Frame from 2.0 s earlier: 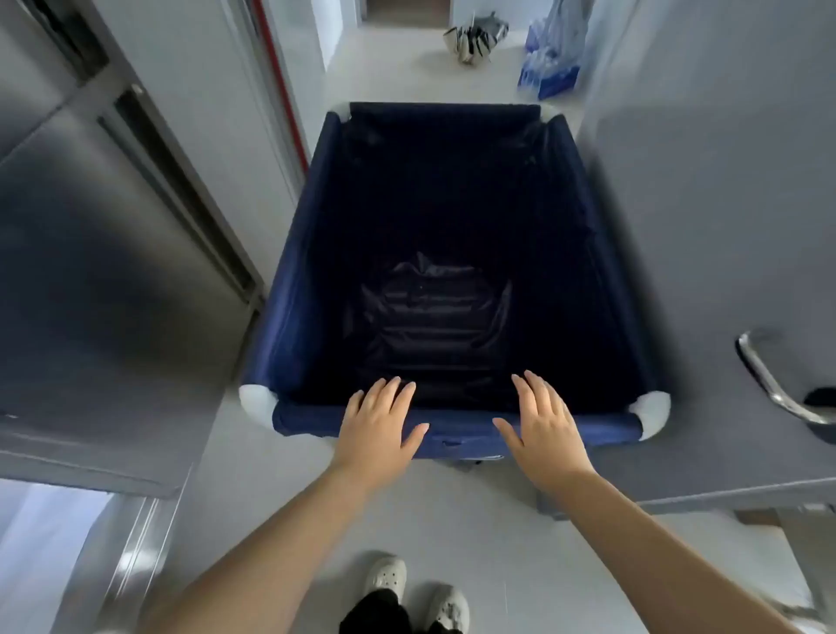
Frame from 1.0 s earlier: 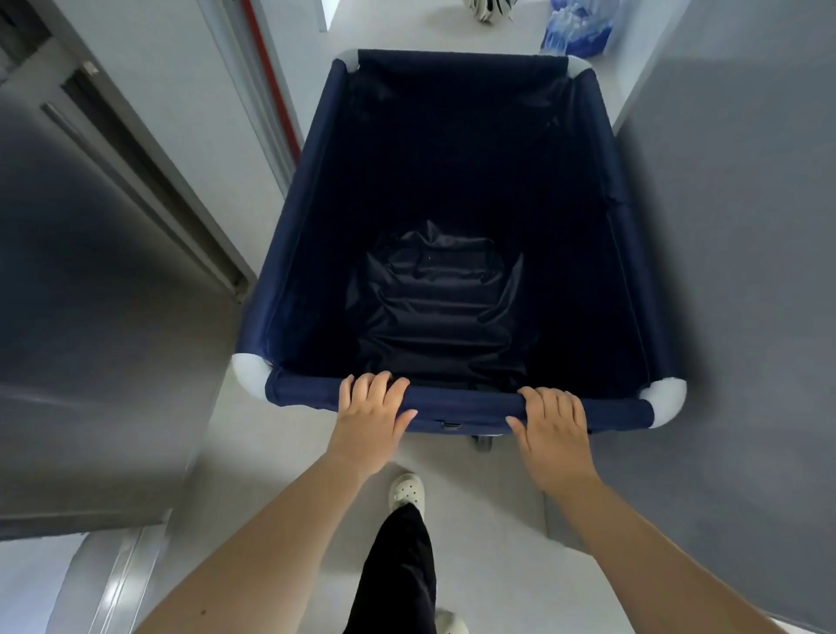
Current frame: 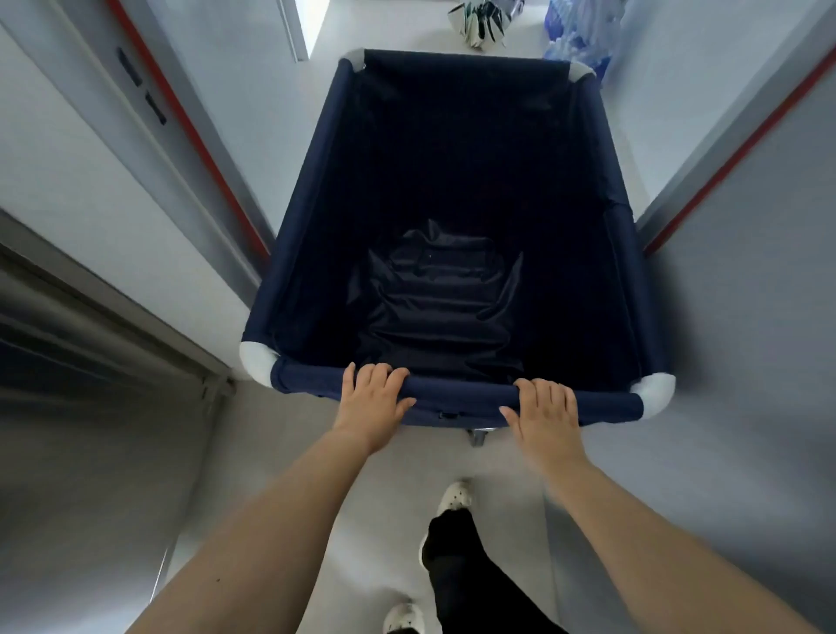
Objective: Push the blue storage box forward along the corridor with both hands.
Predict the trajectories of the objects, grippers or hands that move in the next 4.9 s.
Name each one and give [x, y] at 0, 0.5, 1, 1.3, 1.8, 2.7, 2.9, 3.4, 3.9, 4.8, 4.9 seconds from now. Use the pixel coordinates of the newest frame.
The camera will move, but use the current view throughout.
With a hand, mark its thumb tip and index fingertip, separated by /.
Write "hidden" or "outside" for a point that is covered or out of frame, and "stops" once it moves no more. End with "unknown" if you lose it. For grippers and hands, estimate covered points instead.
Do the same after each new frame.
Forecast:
navy blue fabric storage cart: [461, 242] [472, 149] [463, 76] [464, 45] [493, 9] outside outside outside outside [576, 9] [573, 11]
left hand: [410, 393]/[402, 366] [437, 279]/[429, 263] [445, 187]/[441, 176] [451, 151]/[446, 141] [508, 108]/[497, 98] [576, 99]/[578, 85] [568, 89]/[579, 71] [553, 85]/[565, 77] [560, 96]/[574, 88] [546, 98]/[563, 86] [526, 88]/[542, 74]
right hand: [507, 417]/[526, 397] [514, 285]/[530, 272] [505, 187]/[526, 183] [505, 149]/[525, 149] [553, 91]/[565, 95] [597, 88]/[597, 98] [596, 91]/[605, 99] [615, 99]/[633, 109] [618, 123]/[637, 130] [613, 134]/[636, 144] [603, 126]/[629, 134]

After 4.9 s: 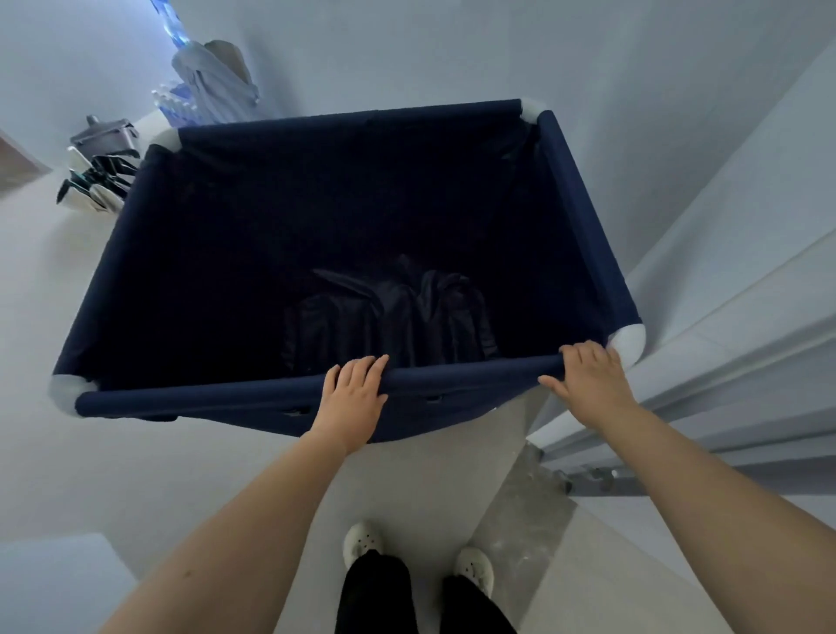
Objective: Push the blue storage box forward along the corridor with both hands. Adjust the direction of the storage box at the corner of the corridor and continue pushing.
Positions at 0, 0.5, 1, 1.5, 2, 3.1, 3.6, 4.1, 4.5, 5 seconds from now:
navy blue fabric storage cart: [353, 268] [323, 262] [239, 261] [167, 260] [95, 256] [148, 200] [228, 183] [320, 189] [379, 199] [359, 195]
left hand: [384, 390]/[380, 351] [206, 405]/[211, 380] [136, 422]/[139, 393] [53, 411]/[59, 386] [18, 413]/[17, 390] [119, 363]/[106, 342] [175, 346]/[166, 319] [232, 335]/[231, 306] [258, 319]/[262, 294] [239, 305]/[244, 281]
right hand: [540, 372]/[563, 347] [323, 406]/[335, 380] [252, 399]/[268, 373] [171, 397]/[189, 372] [166, 360]/[183, 336] [256, 274]/[263, 252] [313, 278]/[324, 257] [365, 293]/[392, 285] [402, 320]/[428, 308] [378, 317]/[403, 303]

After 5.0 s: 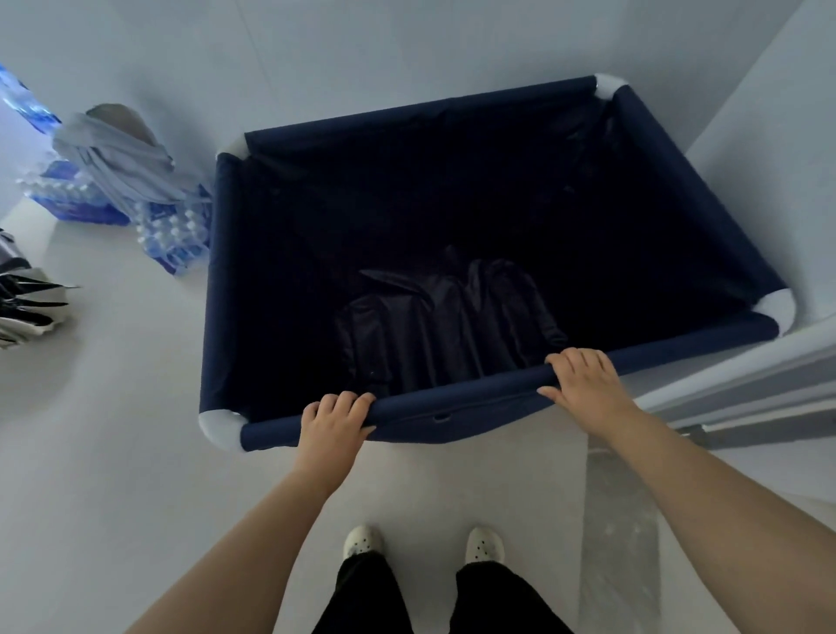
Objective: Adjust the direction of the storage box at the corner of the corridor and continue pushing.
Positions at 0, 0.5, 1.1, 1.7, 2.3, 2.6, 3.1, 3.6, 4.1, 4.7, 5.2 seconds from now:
navy blue fabric storage cart: [464, 261] [369, 282] [211, 302] [146, 299] [207, 270] [277, 251] [426, 235] [488, 229] [441, 224] [321, 227] [271, 206]
left hand: [367, 432]/[362, 402] [270, 447]/[265, 420] [133, 473]/[126, 446] [102, 474]/[93, 450] [153, 447]/[146, 421] [213, 424]/[209, 397] [331, 382]/[333, 354] [344, 345]/[343, 318] [305, 347]/[317, 317] [190, 343]/[194, 318] [174, 333]/[167, 314]
right hand: [539, 388]/[551, 363] [445, 408]/[459, 380] [300, 399]/[318, 370] [255, 369]/[269, 343] [309, 355]/[321, 330] [369, 347]/[382, 322] [495, 344]/[508, 322] [512, 356]/[531, 341] [481, 343]/[504, 324] [351, 345]/[376, 323] [318, 313]/[349, 295]

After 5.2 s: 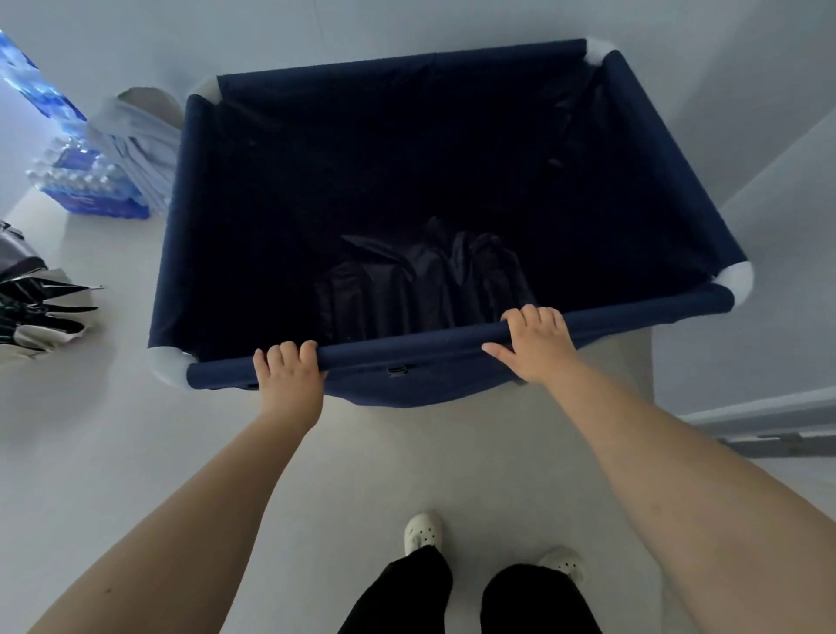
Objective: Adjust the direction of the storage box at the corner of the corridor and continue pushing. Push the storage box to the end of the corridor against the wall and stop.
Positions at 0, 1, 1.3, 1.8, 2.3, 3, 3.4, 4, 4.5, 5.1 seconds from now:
navy blue fabric storage cart: [428, 222] [555, 193] [629, 196] [688, 191] [655, 187] [523, 178] [492, 162] [558, 165] [667, 174] [660, 158]
left hand: [321, 369]/[307, 345] [439, 346]/[420, 323] [506, 346]/[491, 319] [522, 300]/[510, 275] [531, 298]/[521, 276] [398, 277]/[396, 253] [368, 290]/[364, 262] [427, 287]/[425, 259] [526, 278]/[526, 253] [519, 258]/[521, 234]
right hand: [483, 343]/[506, 320] [606, 315]/[615, 294] [679, 324]/[690, 305] [700, 320]/[714, 310] [693, 307]/[710, 290] [546, 299]/[580, 283] [530, 277]/[557, 266] [597, 285]/[620, 274] [697, 297]/[721, 288] [686, 282]/[709, 275]

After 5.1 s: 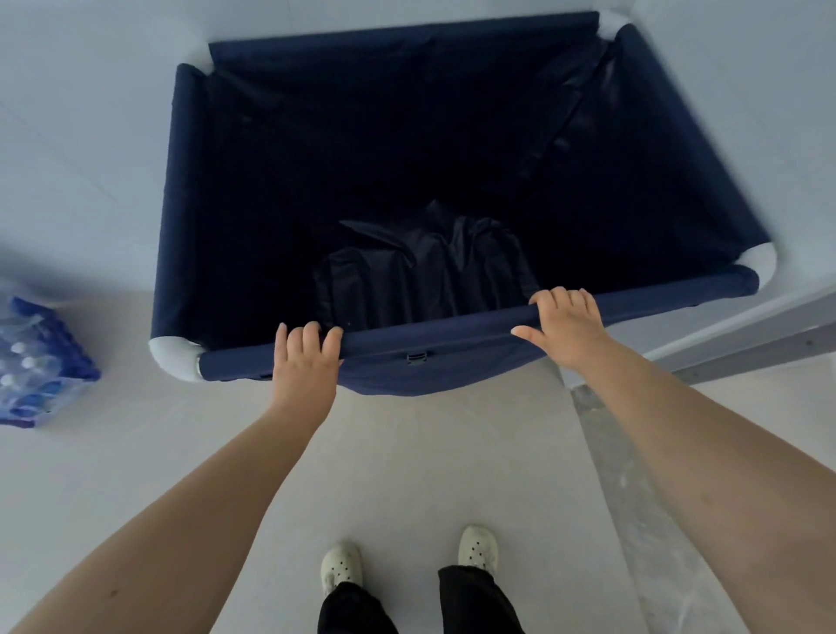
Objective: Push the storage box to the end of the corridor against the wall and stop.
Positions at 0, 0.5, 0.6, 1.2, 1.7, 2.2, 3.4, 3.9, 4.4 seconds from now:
navy blue fabric storage cart: [438, 203] [441, 201] [439, 201] [426, 220] [353, 186] [342, 182] [324, 150] stops
left hand: [330, 365]/[323, 334] [351, 359]/[342, 329] [350, 358]/[343, 326] [245, 397]/[252, 341] [142, 296]/[158, 238] [172, 212]/[206, 193] [176, 177]/[207, 168] stops
right hand: [513, 326]/[534, 304] [529, 323]/[548, 303] [527, 322]/[548, 303] [392, 361]/[407, 321] [175, 270]/[201, 235] [165, 228]/[190, 195] [175, 265]/[205, 277] stops

